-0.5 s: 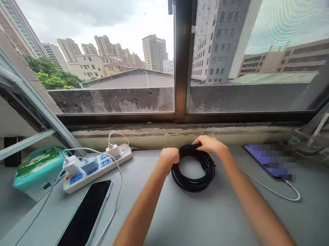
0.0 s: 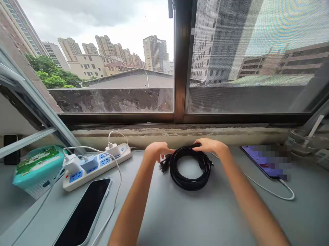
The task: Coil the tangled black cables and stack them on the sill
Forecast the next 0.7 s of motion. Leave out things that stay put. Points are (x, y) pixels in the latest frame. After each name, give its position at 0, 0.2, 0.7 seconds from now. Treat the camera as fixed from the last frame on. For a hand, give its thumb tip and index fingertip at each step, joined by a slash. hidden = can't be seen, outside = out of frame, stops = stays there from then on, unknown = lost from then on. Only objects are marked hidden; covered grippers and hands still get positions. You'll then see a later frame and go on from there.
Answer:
left hand: (175, 153)/(168, 155) (169, 149)/(163, 152) (168, 153)/(163, 160)
right hand: (194, 149)/(194, 145) (195, 146)/(195, 145) (196, 140)/(197, 151)

